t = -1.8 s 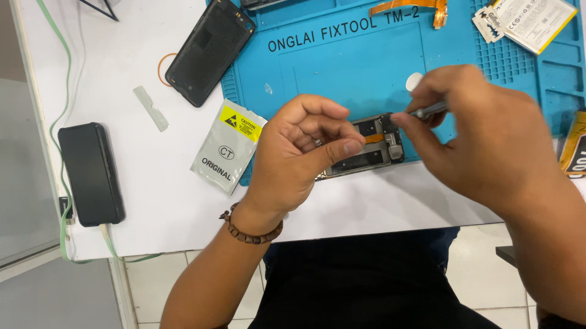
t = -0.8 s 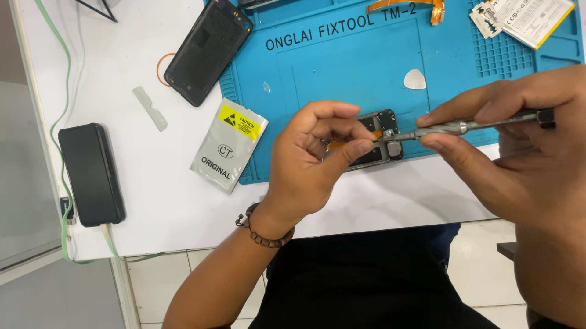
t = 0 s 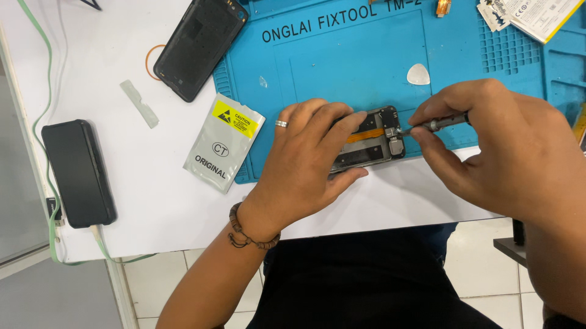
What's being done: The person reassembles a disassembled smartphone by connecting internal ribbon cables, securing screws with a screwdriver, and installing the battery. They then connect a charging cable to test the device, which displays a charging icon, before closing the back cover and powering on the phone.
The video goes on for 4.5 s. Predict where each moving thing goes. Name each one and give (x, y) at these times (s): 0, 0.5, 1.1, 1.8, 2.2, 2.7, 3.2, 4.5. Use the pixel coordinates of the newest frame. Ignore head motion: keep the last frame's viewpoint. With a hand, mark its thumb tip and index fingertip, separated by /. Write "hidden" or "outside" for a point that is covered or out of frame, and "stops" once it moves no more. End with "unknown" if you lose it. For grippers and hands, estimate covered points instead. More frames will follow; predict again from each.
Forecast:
silver precision screwdriver: (441, 122) (439, 124) (438, 127) (430, 140) (420, 135) (418, 134) (419, 129) (488, 150)
left hand: (368, 171)/(361, 117) (370, 170)/(361, 118) (369, 170)/(360, 119) (310, 64)/(306, 68) (303, 65)/(307, 69) (318, 96)/(322, 89) (364, 148)/(355, 131) (369, 152)/(356, 128)
right hand: (422, 131)/(429, 110) (423, 128)/(427, 113) (421, 128)/(430, 112) (407, 120)/(441, 138) (405, 137)/(415, 117) (406, 137)/(415, 119) (395, 131)/(418, 109) (456, 163)/(534, 148)

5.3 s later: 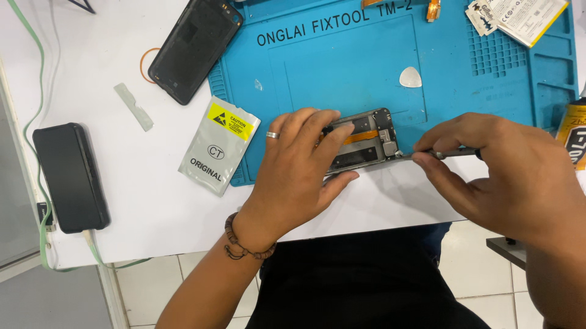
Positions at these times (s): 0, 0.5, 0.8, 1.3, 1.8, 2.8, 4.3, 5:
silver precision screwdriver: (443, 154) (418, 160) (430, 166) (428, 156) (421, 160) (500, 93) (496, 90) (496, 90)
opened smartphone with orange ribbon cable: (348, 144) (349, 144) (348, 143) (350, 142) (349, 142) (351, 142) (400, 133) (386, 109)
left hand: (357, 171)/(348, 129) (359, 172)/(348, 130) (358, 171)/(348, 130) (359, 170)/(348, 129) (358, 169)/(347, 129) (358, 168)/(346, 128) (386, 137)/(376, 79) (359, 134)/(345, 76)
right hand: (421, 152)/(424, 153) (397, 168)/(427, 156) (392, 161)/(435, 160) (413, 146)/(433, 147) (410, 152)/(424, 152) (493, 94)/(526, 101) (436, 138)/(449, 113) (419, 126)/(438, 110)

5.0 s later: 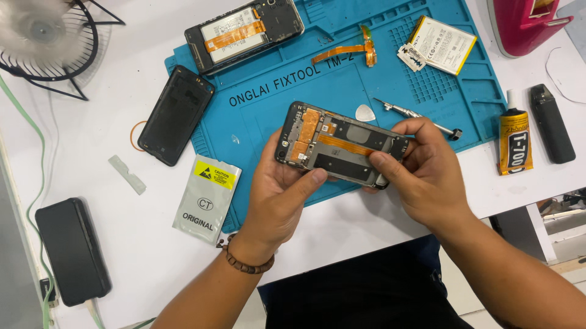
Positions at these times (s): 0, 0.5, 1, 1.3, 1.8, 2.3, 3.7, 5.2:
opened smartphone with orange ribbon cable: (342, 146) (322, 152) (316, 154) (321, 153) (321, 139) (319, 140) (320, 135) (330, 152)
white OPPO battery with yellow edges: (443, 45) (441, 42) (456, 23) (426, 66) (353, 138) (337, 146) (331, 146) (334, 168)
left hand: (322, 172)/(304, 123) (307, 160)/(296, 125) (303, 160)/(291, 128) (305, 163)/(293, 126) (309, 162)/(302, 122) (310, 164)/(300, 122) (321, 167)/(302, 131) (287, 166)/(292, 148)
right hand: (375, 155)/(389, 139) (443, 64)/(467, 0) (467, 41)/(480, 30) (434, 71)/(429, 41) (344, 171)/(346, 110) (325, 175)/(326, 111) (358, 138)/(356, 134) (369, 168)/(371, 163)

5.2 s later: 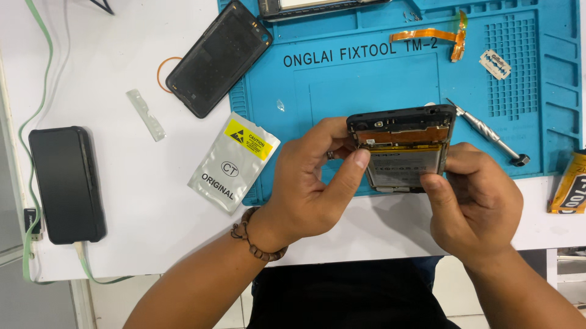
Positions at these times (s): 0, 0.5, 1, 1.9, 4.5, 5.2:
opened smartphone with orange ribbon cable: (403, 149) (395, 152) (391, 151) (430, 141) (423, 183) (501, 241)
white OPPO battery with yellow edges: (403, 167) (396, 169) (393, 169) (428, 157) (421, 191) (502, 242)
left hand: (362, 155)/(369, 134) (357, 149)/(365, 138) (355, 148)/(365, 137) (404, 183)/(392, 139) (423, 218)/(414, 172) (509, 272)/(493, 225)
right hand: (434, 176)/(435, 170) (426, 181)/(433, 173) (419, 180)/(419, 174) (492, 193)/(483, 178) unknown

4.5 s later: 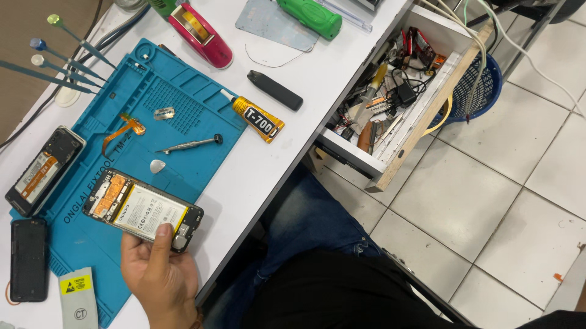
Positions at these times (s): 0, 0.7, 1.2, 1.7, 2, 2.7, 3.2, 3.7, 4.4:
opened smartphone with orange ribbon cable: (143, 210) (165, 206) (184, 211) (196, 209) (195, 209) (186, 212) (174, 222) (176, 224) (180, 226)
white OPPO battery with yellow edges: (152, 214) (169, 205) (184, 211) (195, 209) (194, 210) (189, 216) (184, 226) (188, 227) (192, 230)
white charging cable: hidden hidden (272, 223) (251, 229) (252, 230) stops
left hand: (166, 227)/(142, 207) (187, 217)/(164, 199) (200, 225)/(184, 198) (209, 223)/(197, 196) (209, 225)/(194, 196) (213, 230)/(181, 204) (215, 236)/(167, 215) (219, 235)/(179, 218) (228, 233)/(187, 212)

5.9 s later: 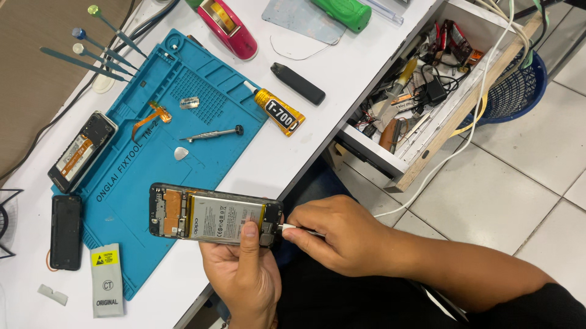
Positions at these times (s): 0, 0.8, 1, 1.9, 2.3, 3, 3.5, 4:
opened smartphone with orange ribbon cable: (216, 217) (215, 216) (214, 216) (230, 210) (237, 205) (354, 79) (343, 84) (348, 85)
white OPPO battery with yellow edges: (227, 220) (227, 220) (227, 220) (239, 211) (251, 205) hidden hidden hidden
white charging cable: (288, 228) (289, 225) (288, 226) (396, 211) (386, 203) (363, 177) (367, 196) (366, 191)
left hand: (250, 225)/(216, 201) (253, 226)/(217, 201) (251, 226)/(214, 203) (251, 229)/(231, 202) (267, 235)/(256, 209) (229, 208)/(209, 188) stops
right hand: (286, 231)/(311, 239) (284, 231)/(300, 236) (288, 232)/(302, 235) (266, 244)/(258, 208) (275, 231)/(264, 208) (383, 137)/(366, 113) (370, 146)/(363, 117) (378, 142)/(362, 112)

